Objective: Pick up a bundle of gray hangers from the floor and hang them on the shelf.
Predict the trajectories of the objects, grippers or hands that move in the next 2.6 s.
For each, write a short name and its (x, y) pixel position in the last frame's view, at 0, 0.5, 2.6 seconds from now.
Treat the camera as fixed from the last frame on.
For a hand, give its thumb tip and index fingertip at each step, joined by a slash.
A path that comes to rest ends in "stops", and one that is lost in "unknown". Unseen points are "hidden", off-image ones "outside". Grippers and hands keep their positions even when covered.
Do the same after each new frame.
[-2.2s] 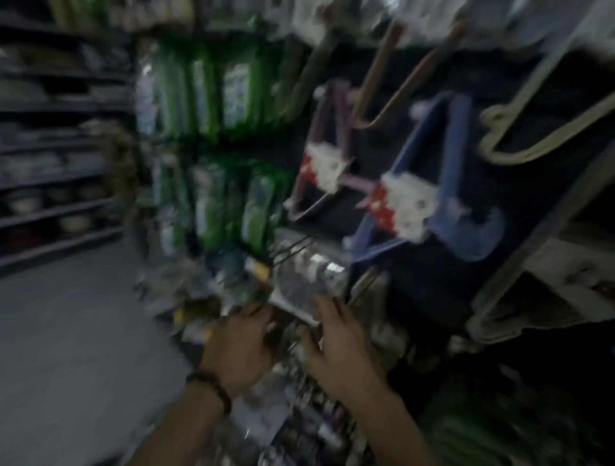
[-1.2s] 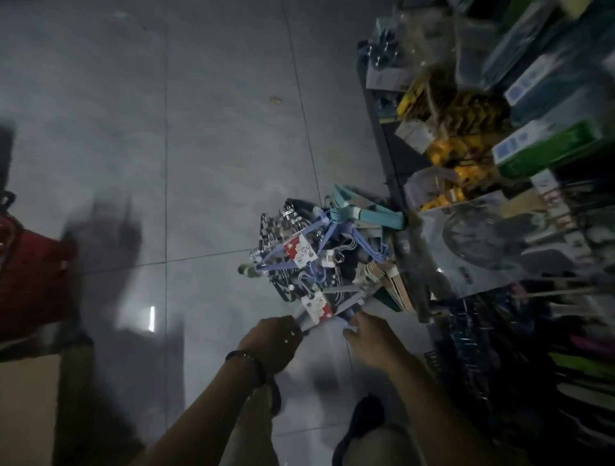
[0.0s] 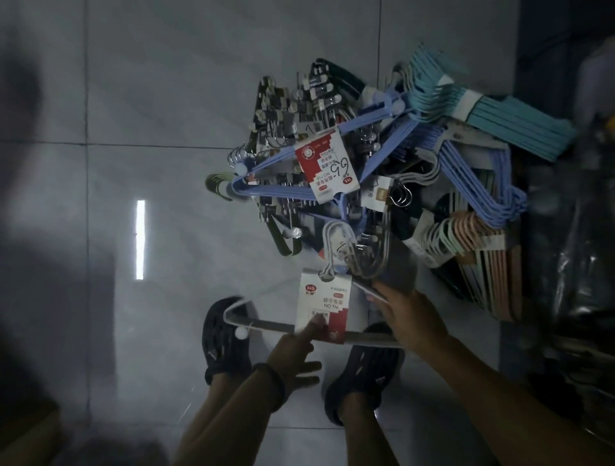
gray hanger bundle: (324, 306) (259, 224) (334, 239)
left hand: (325, 314)/(315, 330) (252, 223)/(245, 218) (351, 232)/(332, 214)
right hand: (374, 300)/(368, 289) (360, 224)/(359, 223) (410, 232)/(404, 229)

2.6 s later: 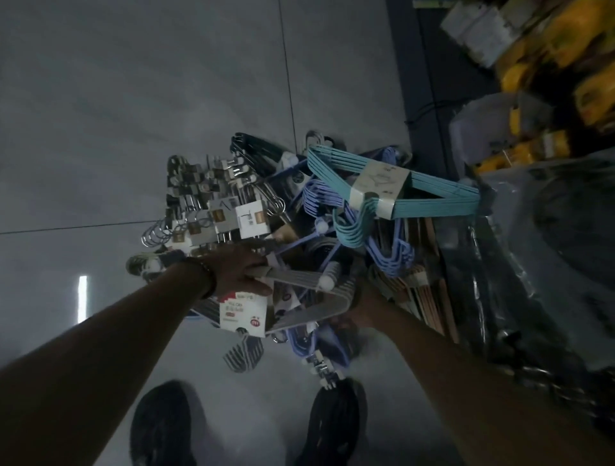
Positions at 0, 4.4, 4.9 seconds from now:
right hand: (331, 286)/(328, 283) (284, 229)/(282, 215) unknown

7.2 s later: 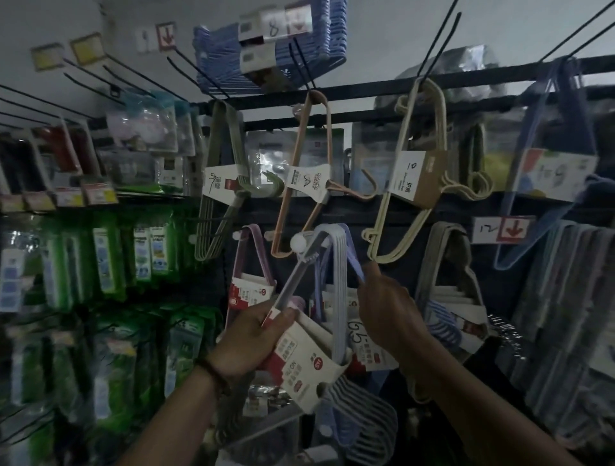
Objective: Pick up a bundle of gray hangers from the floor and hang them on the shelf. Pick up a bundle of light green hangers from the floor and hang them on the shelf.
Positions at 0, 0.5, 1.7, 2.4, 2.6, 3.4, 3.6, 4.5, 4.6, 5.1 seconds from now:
gray hanger bundle: (307, 363) (293, 342) (239, 308) (226, 314) (231, 305) (234, 294) (230, 304) hidden hidden hidden
light blue hanger bundle: (360, 341) (340, 316) (322, 312) (322, 312) (322, 312) (322, 312) (322, 312) hidden hidden hidden
left hand: (291, 307)/(298, 320) (274, 298)/(286, 309) (206, 271)/(221, 280) (206, 290)/(213, 282) (214, 283)/(209, 264) (203, 326)/(208, 316) outside/(125, 450) outside outside outside
right hand: (361, 280)/(361, 281) (360, 272)/(364, 269) (258, 263)/(266, 254) (240, 280)/(245, 273) (249, 277)/(257, 261) (218, 312)/(222, 309) (147, 429)/(153, 431) outside outside outside

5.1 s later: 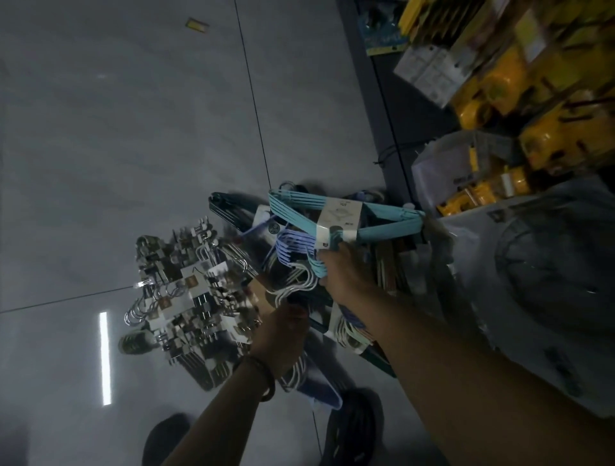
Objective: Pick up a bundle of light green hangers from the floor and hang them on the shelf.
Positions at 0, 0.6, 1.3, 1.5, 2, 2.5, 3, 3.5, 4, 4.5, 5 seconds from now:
light teal-green hanger bundle: (339, 221) (309, 204) (222, 315) (218, 337) (236, 355) (273, 315) (216, 316) (217, 282) hidden hidden hidden
light blue hanger bundle: (312, 252) (312, 252) (312, 252) (323, 250) (309, 221) (247, 209) (203, 298) (248, 284) hidden hidden hidden
left hand: (304, 319)/(305, 320) (266, 273)/(260, 259) (212, 320)/(214, 305) (216, 337)/(205, 317) (230, 345)/(223, 334) (245, 303)/(258, 301) (196, 295)/(253, 282) (222, 272)/(254, 268) unknown
right hand: (323, 274)/(319, 259) (324, 275)/(344, 235) (345, 261)/(347, 268) (328, 310)/(347, 300) (343, 262)/(354, 248) (385, 304)/(390, 288) (330, 388)/(327, 349) (283, 237)/(298, 232) unknown

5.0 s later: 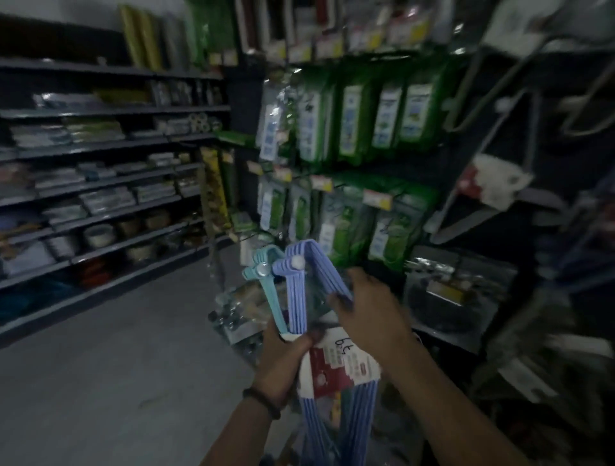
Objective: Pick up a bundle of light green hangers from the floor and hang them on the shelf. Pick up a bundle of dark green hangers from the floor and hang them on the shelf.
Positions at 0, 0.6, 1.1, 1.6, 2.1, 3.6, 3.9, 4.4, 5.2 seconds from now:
light teal-green hanger bundle: (279, 312) (448, 273) (551, 245) (576, 218) (565, 192) (509, 189) (500, 193) (497, 184) hidden
light blue hanger bundle: (336, 360) (496, 346) outside outside outside outside outside outside hidden
left hand: (325, 331)/(310, 320) (466, 260)/(465, 251) (563, 181)/(560, 182) (581, 150)/(577, 156) (564, 129)/(580, 106) (495, 138)/(508, 134) (494, 140)/(499, 142) (479, 160)/(469, 159) outside
right hand: (331, 292)/(345, 277) (542, 274)/(551, 271) outside outside outside (537, 150)/(554, 132) (535, 149)/(543, 143) (522, 158)/(552, 145) outside

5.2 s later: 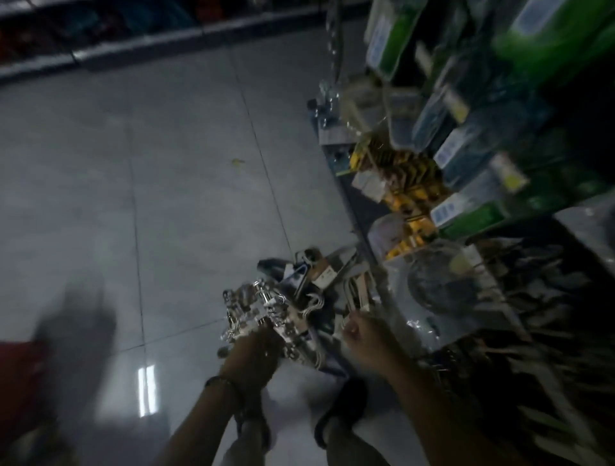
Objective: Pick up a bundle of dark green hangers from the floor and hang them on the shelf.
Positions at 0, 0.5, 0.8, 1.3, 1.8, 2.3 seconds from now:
pale green and peach hanger bundle: (359, 296) (359, 296) (355, 310) (337, 307) (314, 321) (300, 324)
left hand: (280, 341)/(279, 349) (315, 344)/(318, 347) (332, 346)/(334, 350) (321, 339)/(325, 342) (307, 320)/(314, 326) (295, 323)/(292, 324)
right hand: (344, 333)/(349, 336) (347, 338)/(352, 329) (344, 331)/(348, 323) (333, 338)/(337, 335) (342, 326)/(342, 322) (339, 336)/(342, 332)

